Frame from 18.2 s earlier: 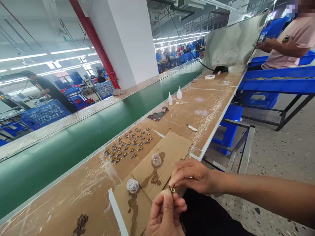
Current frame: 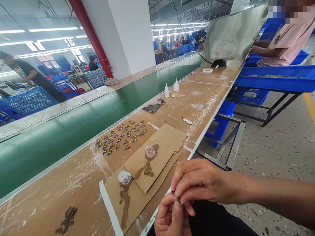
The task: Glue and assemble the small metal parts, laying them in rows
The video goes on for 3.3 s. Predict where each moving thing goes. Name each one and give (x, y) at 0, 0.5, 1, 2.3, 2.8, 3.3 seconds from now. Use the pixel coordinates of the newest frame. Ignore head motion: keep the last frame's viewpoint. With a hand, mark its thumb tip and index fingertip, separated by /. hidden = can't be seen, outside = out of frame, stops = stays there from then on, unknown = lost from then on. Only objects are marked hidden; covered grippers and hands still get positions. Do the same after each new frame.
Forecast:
small brass-colored metal part: (178, 199) (177, 199) (175, 202) hidden (160, 206) (160, 213)
right hand: (185, 202)/(179, 202) (184, 203)/(180, 201) (182, 206)/(175, 202) (181, 176)/(178, 174) (177, 146)/(176, 147) (177, 146)/(175, 147)

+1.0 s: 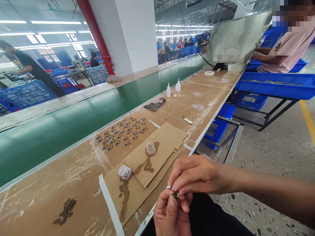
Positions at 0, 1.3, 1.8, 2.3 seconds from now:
small brass-colored metal part: (176, 195) hidden (160, 199) (160, 205)
right hand: (183, 198)/(176, 195) (182, 171)/(179, 169) (178, 143)/(176, 144) (177, 144)/(175, 144)

